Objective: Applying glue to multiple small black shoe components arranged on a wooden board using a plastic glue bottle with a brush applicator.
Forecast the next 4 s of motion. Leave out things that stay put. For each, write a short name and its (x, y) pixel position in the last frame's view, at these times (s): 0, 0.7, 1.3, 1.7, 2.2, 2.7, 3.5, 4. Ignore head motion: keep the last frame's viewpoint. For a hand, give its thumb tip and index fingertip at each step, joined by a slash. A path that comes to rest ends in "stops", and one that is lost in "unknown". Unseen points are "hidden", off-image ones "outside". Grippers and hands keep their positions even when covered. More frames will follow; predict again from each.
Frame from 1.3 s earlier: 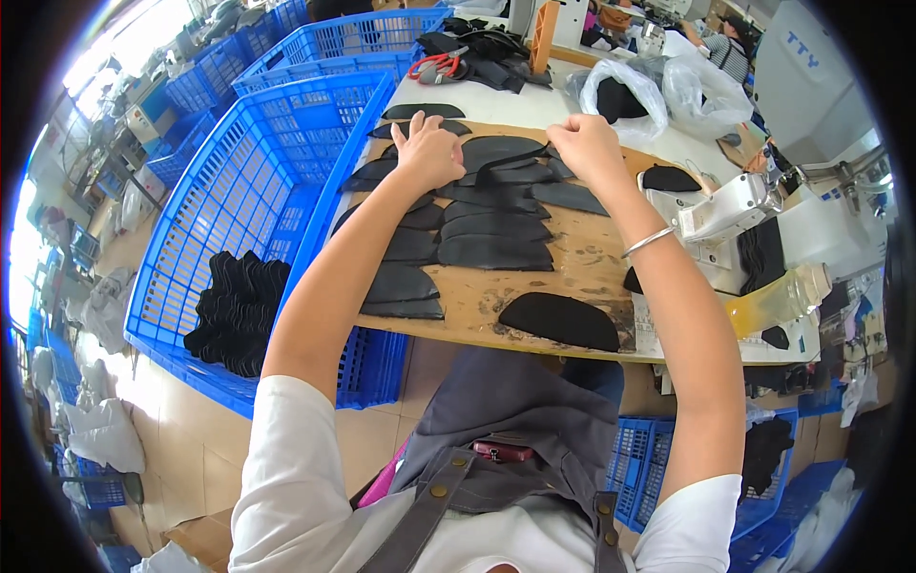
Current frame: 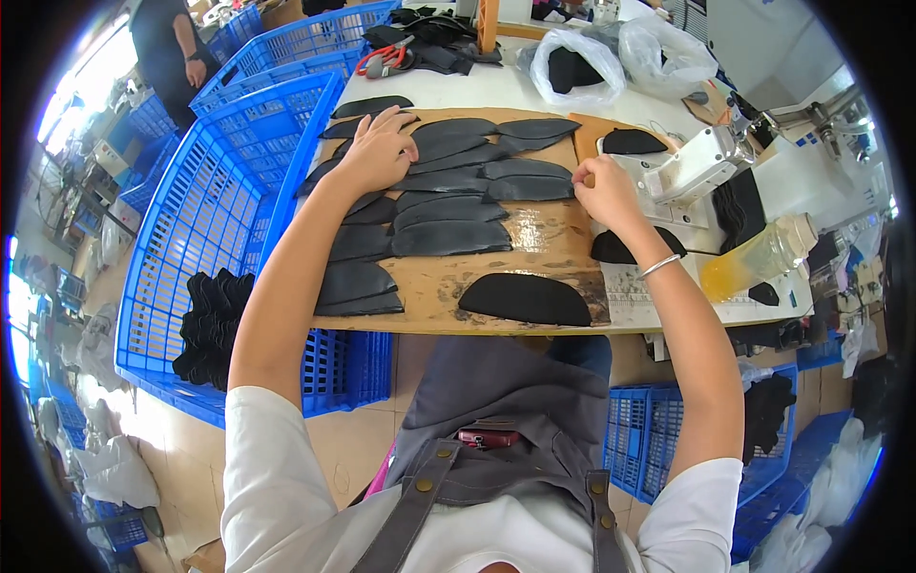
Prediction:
plastic bottle of yellow glue: (756, 259) (756, 259) (756, 259) (756, 259) (659, 374) (654, 385) (529, 226) (507, 210)
left hand: (403, 162)/(408, 160) (416, 137)/(412, 122) (471, 231)/(475, 156) (423, 320)/(426, 315) (631, 430)/(622, 316) (660, 407)/(657, 349) (456, 328)/(459, 304) (460, 327)/(461, 307)
right hand: (580, 185)/(583, 182) (575, 186)/(583, 176) (651, 255)/(672, 199) (734, 291)/(774, 278) (648, 357)/(699, 327) (659, 416)/(676, 355) (507, 267)/(536, 185) (469, 305)/(487, 226)

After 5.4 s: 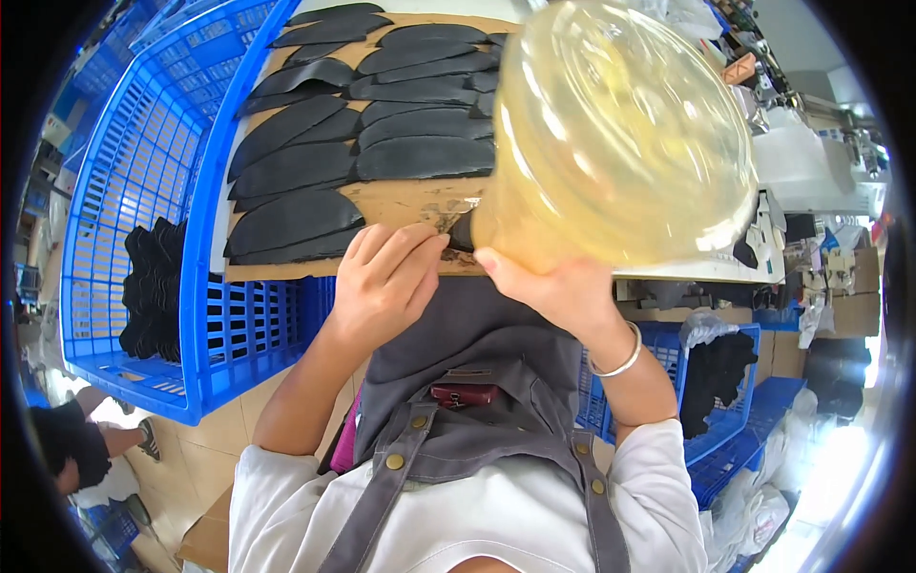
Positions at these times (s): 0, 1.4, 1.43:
plastic bottle of yellow glue: (608, 150) (690, 308) (689, 307)
left hand: (428, 259)/(439, 241) (555, 270)/(577, 218) (552, 270)/(573, 217)
right hand: (492, 255)/(516, 197) (717, 335)/(682, 271) (715, 334)/(681, 272)

